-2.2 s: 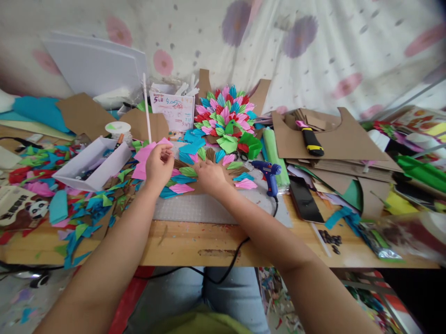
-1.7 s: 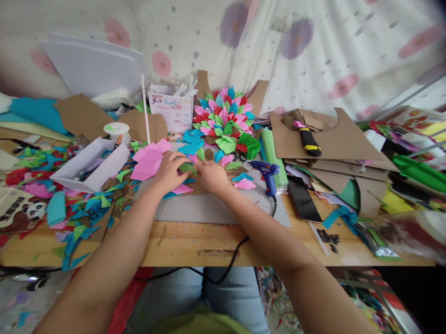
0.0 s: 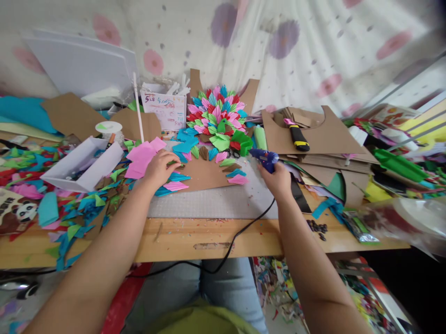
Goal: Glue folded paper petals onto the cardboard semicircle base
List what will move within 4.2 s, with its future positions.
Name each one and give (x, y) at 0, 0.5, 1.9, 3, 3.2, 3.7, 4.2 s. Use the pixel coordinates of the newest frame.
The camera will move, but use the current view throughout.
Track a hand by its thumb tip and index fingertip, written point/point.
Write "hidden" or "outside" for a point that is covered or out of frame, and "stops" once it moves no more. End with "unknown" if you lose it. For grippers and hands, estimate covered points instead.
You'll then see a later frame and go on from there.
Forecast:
blue hot glue gun: (267, 159) (213, 159) (211, 167) (210, 167) (213, 163) (256, 155) (257, 163)
right hand: (258, 165)/(262, 169) (208, 167)/(215, 168) (205, 174)/(213, 174) (205, 174)/(214, 174) (208, 171)/(216, 172) (247, 159)/(249, 162) (251, 167)/(258, 165)

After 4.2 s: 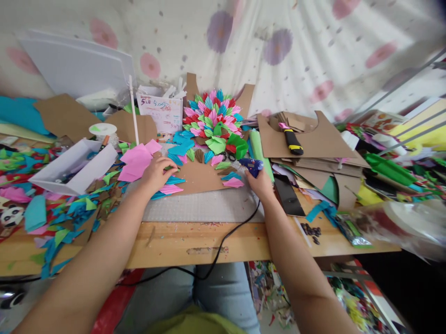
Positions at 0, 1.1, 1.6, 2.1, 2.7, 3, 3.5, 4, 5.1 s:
folded green paper petal: (169, 169) (176, 171) stops
left hand: (177, 168)/(177, 169) (179, 172)/(181, 172) (175, 167)/(177, 168) (167, 163)/(168, 164) (170, 166)/(171, 167) (174, 170)/(174, 171) (174, 173)/(175, 173) (167, 166)/(171, 165) (176, 171)/(174, 170)
right hand: (246, 171)/(254, 168) (188, 173)/(183, 163) (188, 175)/(184, 165) stops

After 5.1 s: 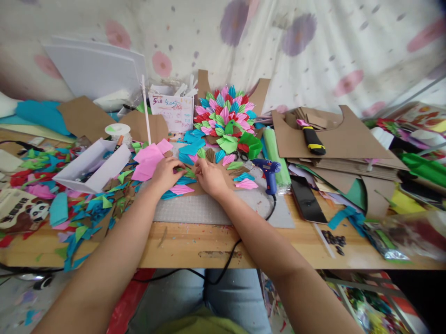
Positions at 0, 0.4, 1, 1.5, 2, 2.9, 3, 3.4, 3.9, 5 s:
left hand: (187, 170)/(185, 169) (185, 167)/(185, 168) (173, 155)/(174, 158) (160, 152)/(163, 155) (157, 151)/(159, 152) (159, 153)/(161, 153) (159, 152)/(160, 152) (160, 150)/(162, 149) stops
right hand: (201, 172)/(195, 167) (201, 173)/(194, 167) (205, 172)/(201, 164) (215, 160)/(218, 160) (217, 160)/(215, 161) (213, 162)/(211, 164) (212, 163)/(210, 164) (217, 161)/(212, 159) (223, 152)/(219, 150) (225, 154)/(223, 153)

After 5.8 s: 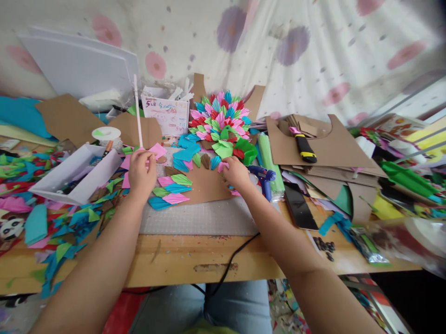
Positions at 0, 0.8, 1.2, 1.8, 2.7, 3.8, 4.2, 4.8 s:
brown paper piece: (207, 145) (207, 145) (207, 145) (208, 147) (203, 166) (209, 183) stops
left hand: (154, 157)/(158, 156) (153, 157)/(158, 159) (145, 155)/(149, 157) (149, 155)/(152, 159) (153, 157)/(156, 160) (203, 189)/(203, 189) (203, 186)/(205, 183) (205, 187)/(204, 188)
right hand: (225, 165)/(222, 163) (203, 167)/(197, 163) (211, 162)/(207, 158) (211, 155)/(209, 156) (218, 172)/(210, 175) (213, 188)/(211, 189) stops

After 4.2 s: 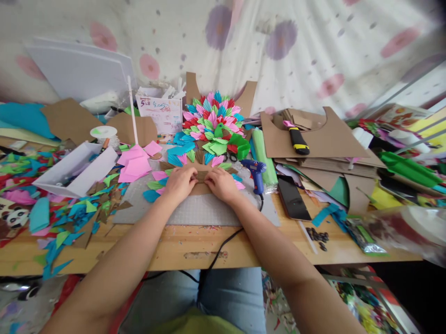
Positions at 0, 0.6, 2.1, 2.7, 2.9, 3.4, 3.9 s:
brown paper piece: (201, 176) (203, 175) hidden (152, 155) stops
left hand: (196, 180)/(198, 177) (198, 180)/(197, 182) (163, 152)/(161, 154) (185, 152)/(185, 148) (196, 153)/(197, 153) (197, 142)/(200, 143) (203, 179)/(208, 173)
right hand: (207, 180)/(205, 182) (205, 182)/(204, 181) (210, 181)/(209, 180) (212, 181)/(210, 181) (212, 180)/(211, 180) (213, 178)/(211, 179) (217, 174)/(212, 172)

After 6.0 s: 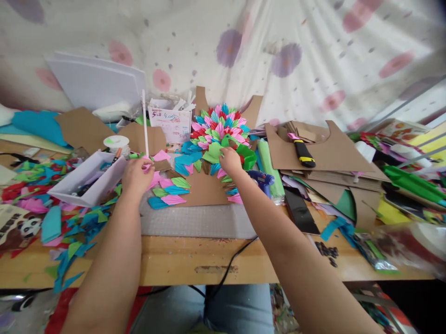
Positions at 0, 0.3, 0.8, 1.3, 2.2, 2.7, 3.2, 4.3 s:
stack of pink paper pieces: (150, 173) (150, 173) (145, 167) (150, 173) (153, 158) (147, 175) (150, 171) (145, 175)
single pink paper piece: hidden hidden hidden hidden (156, 161) (212, 185) (219, 174) (206, 184)
left hand: (152, 168)/(152, 164) (154, 168)/(153, 165) (155, 179)/(160, 169) (148, 164)/(148, 162) (144, 157)/(140, 151) (210, 183)/(211, 182) (154, 161)/(141, 149) (201, 189)/(202, 190)
right hand: (223, 154)/(219, 150) (220, 164)/(217, 160) (223, 184)/(216, 181) (223, 184)/(217, 181) (222, 183)/(216, 180) (216, 185)/(212, 180) (228, 178)/(224, 175) (211, 189)/(209, 189)

